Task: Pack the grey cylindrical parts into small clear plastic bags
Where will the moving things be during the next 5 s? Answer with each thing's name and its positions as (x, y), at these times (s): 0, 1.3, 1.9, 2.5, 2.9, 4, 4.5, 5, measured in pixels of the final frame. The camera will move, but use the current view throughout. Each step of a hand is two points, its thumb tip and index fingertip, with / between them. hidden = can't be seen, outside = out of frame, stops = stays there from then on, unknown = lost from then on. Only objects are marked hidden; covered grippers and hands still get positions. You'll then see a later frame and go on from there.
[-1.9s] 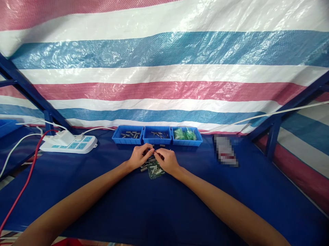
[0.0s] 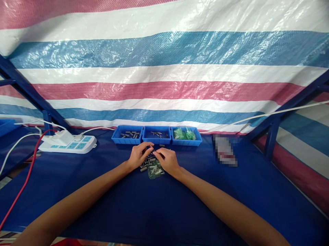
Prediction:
right hand: (155, 153)/(155, 156) (155, 153)/(155, 156) (157, 152)/(153, 147) (159, 151)/(155, 150) (159, 150)/(155, 151) (156, 152)/(155, 154) (155, 153)/(154, 156) (168, 139)/(164, 144)

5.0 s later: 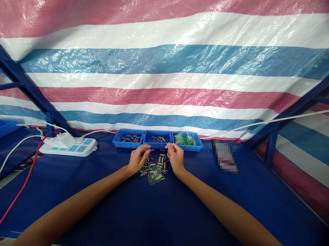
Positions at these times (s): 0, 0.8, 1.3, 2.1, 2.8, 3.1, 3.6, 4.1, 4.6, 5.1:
grey cylindrical part: (162, 150) (162, 151) (156, 151) (156, 153) (155, 153) (152, 152) (154, 152) (154, 153) (154, 154) (152, 152)
left hand: (148, 151)/(150, 147) (148, 152)/(150, 148) (153, 153)/(156, 149) (153, 154)/(154, 152) (154, 156)/(156, 151) (152, 154)/(154, 150) (151, 154)/(152, 150) (152, 155)/(155, 149) (154, 156)/(154, 152) (152, 154)/(152, 151)
right hand: (169, 144)/(165, 149) (164, 155)/(165, 155) (159, 153)/(157, 151) (159, 154)/(157, 151) (160, 153)/(157, 157) (160, 153)/(157, 156) (158, 156)/(154, 150) (158, 156)/(156, 157) (159, 155)/(158, 161) (160, 154)/(157, 159)

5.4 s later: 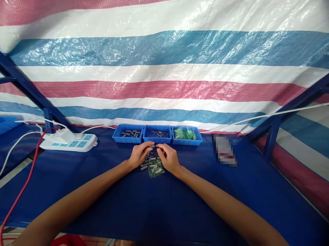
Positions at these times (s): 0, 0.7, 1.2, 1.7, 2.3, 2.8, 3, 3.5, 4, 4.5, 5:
grey cylindrical part: (153, 146) (154, 151) (155, 148) (150, 145) (153, 149) (155, 147) (155, 148) (139, 132) hidden hidden hidden
left hand: (151, 149)/(154, 143) (151, 149)/(154, 146) (154, 151)/(156, 146) (149, 147)/(153, 144) (149, 149)/(153, 145) (151, 149)/(154, 145) (153, 150)/(155, 146) (143, 132)/(141, 128) (147, 136)/(147, 134) (149, 178)/(153, 149) (153, 172)/(155, 149)
right hand: (159, 150)/(155, 147) (155, 153)/(156, 155) (159, 150)/(158, 155) (159, 150)/(158, 156) (158, 151)/(153, 146) (159, 150)/(157, 152) (159, 149)/(158, 153) (158, 149)/(158, 156) (161, 147)/(159, 153) (159, 177)/(158, 149) (158, 169)/(158, 148)

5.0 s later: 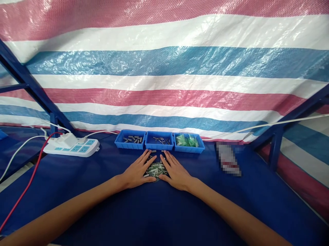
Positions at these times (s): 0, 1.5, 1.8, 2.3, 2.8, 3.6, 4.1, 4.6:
small greenish clear plastic bag of parts: (156, 170) (158, 151) stops
left hand: (155, 180)/(156, 156) (155, 155)/(155, 154) (155, 155)/(155, 155) (155, 155)/(153, 157) (155, 155)/(155, 155) (154, 154)/(152, 160) stops
right hand: (160, 177)/(160, 155) (162, 154)/(160, 155) (161, 155)/(160, 157) (161, 156)/(159, 154) (161, 156)/(160, 157) (166, 154)/(164, 154) unknown

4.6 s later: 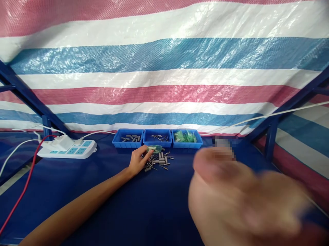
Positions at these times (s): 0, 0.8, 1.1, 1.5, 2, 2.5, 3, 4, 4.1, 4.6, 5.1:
right hand: (194, 177)/(177, 187) (161, 152)/(158, 153) (159, 153)/(157, 153) (159, 152)/(158, 154) (159, 153)/(158, 155) (158, 153)/(157, 155) (160, 152)/(158, 154) (161, 152)/(160, 154) (160, 153)/(159, 155) (160, 152)/(160, 155) (160, 153)/(161, 157)

